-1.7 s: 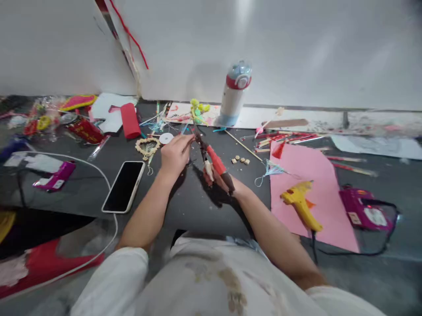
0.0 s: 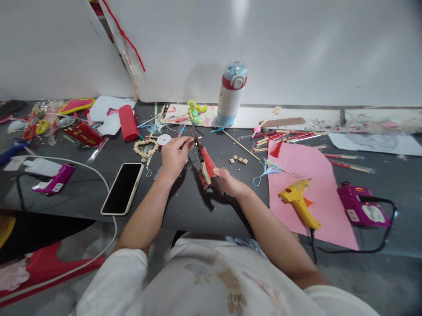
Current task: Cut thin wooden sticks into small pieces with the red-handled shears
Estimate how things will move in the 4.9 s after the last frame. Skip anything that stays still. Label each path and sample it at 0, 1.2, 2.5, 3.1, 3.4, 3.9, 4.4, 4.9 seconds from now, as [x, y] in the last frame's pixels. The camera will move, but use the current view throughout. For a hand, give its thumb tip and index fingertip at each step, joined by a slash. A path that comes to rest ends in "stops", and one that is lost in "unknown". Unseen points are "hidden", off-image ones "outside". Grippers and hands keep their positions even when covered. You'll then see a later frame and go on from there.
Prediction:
red-handled shears: [205, 160] [206, 163] [208, 159] [206, 157] [208, 160] [209, 166] [210, 166] [230, 164]
left hand: [193, 141]/[195, 141] [214, 155]/[210, 152] [191, 141]/[191, 139] [190, 139]/[188, 139] [191, 140]/[190, 141] [198, 142]/[195, 141] [198, 142]/[194, 145] [193, 137]/[188, 139]
right hand: [212, 168]/[203, 177] [209, 167]/[206, 176] [209, 168]/[204, 173] [204, 167]/[202, 175] [206, 173]/[204, 178] [212, 170]/[210, 182] [213, 171]/[211, 183] [234, 171]/[241, 171]

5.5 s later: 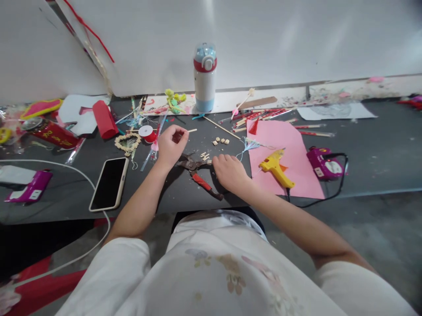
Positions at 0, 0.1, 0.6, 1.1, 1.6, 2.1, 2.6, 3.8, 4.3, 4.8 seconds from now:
short wooden stick: [191, 131] [194, 133] [200, 138] [202, 142] stops
left hand: [188, 133]/[187, 134] [191, 135]/[190, 136] [200, 139]/[196, 140] [201, 142]/[199, 152] [203, 144]/[202, 154] [203, 144]/[201, 154] [203, 143]/[201, 153] [203, 141]/[201, 153] stops
right hand: [217, 166]/[216, 165] [218, 165]/[216, 165] [204, 137]/[207, 146] [205, 140]/[208, 148] [203, 139]/[206, 151] [203, 138]/[207, 150] stops

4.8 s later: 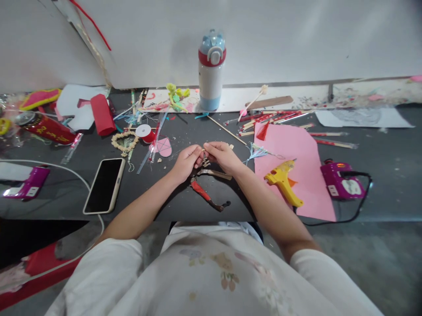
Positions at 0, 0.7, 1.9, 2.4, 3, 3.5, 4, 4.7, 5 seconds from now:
left hand: [203, 148]/[202, 158] [199, 145]/[197, 154] [198, 155]/[200, 153] [199, 161]/[197, 161] [201, 156]/[202, 155] [196, 162]/[199, 162] stops
right hand: [203, 144]/[207, 156] [206, 142]/[209, 154] [214, 148]/[210, 149] [215, 149]/[210, 151] [216, 153]/[211, 156] stops

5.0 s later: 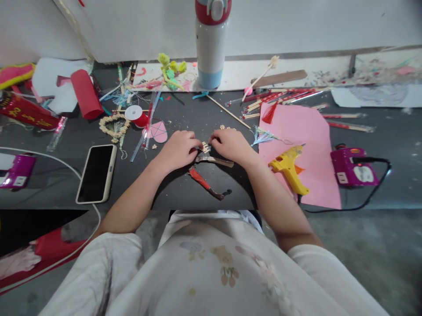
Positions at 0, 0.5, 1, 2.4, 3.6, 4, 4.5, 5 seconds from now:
long wooden stick: [229, 111] [229, 111] [229, 111] [229, 111] [225, 112] [202, 114] [176, 139] [178, 141]
left hand: [195, 150]/[201, 149] [197, 152]/[203, 150] [194, 146]/[197, 148] [198, 148]/[198, 151] [197, 146]/[198, 149] [194, 141]/[200, 136] [192, 136]/[194, 134] [195, 137]/[197, 136]
right hand: [215, 139]/[212, 143] [215, 139]/[212, 143] [215, 144]/[211, 144] [213, 141]/[218, 146] [248, 124]/[247, 123] [231, 122]/[231, 122] [213, 125]/[211, 117] [212, 128]/[211, 130]

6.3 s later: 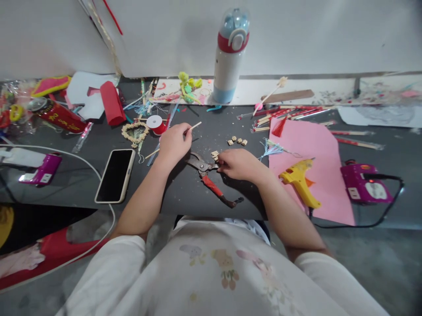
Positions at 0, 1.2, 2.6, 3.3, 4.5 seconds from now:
red-handled shears: [210, 176] [223, 149] [215, 143] [219, 147] [209, 141]
long wooden stick: [173, 140] [182, 136] [194, 143] [181, 135] [190, 146]
left hand: [190, 132]/[192, 132] [192, 129]/[195, 131] [208, 145]/[199, 129] [188, 124]/[193, 126] [198, 129]/[199, 130]
right hand: [221, 168]/[222, 165] [226, 149]/[229, 152] [224, 142]/[228, 145] [221, 145]/[224, 148] [222, 140]/[224, 142]

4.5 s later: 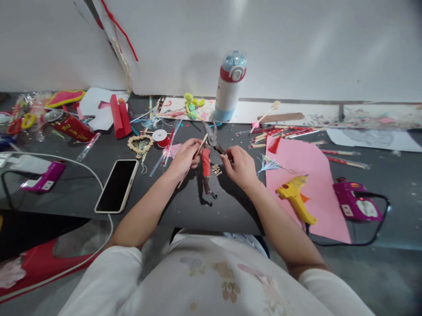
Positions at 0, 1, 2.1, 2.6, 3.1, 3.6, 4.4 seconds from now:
red-handled shears: [211, 155] [211, 158] [222, 162] [222, 162] [221, 162] [218, 162] [216, 162]
long wooden stick: [193, 160] [192, 170] [185, 149] [184, 149] [183, 149] [182, 151] [181, 154]
left hand: [201, 144]/[202, 145] [204, 142]/[202, 145] [197, 138]/[198, 141] [195, 138]/[197, 140] [194, 139]/[197, 139] [191, 139]/[193, 137] [222, 161]/[218, 157]
right hand: [223, 156]/[225, 157] [220, 159]/[222, 159] [219, 162]/[221, 165] stops

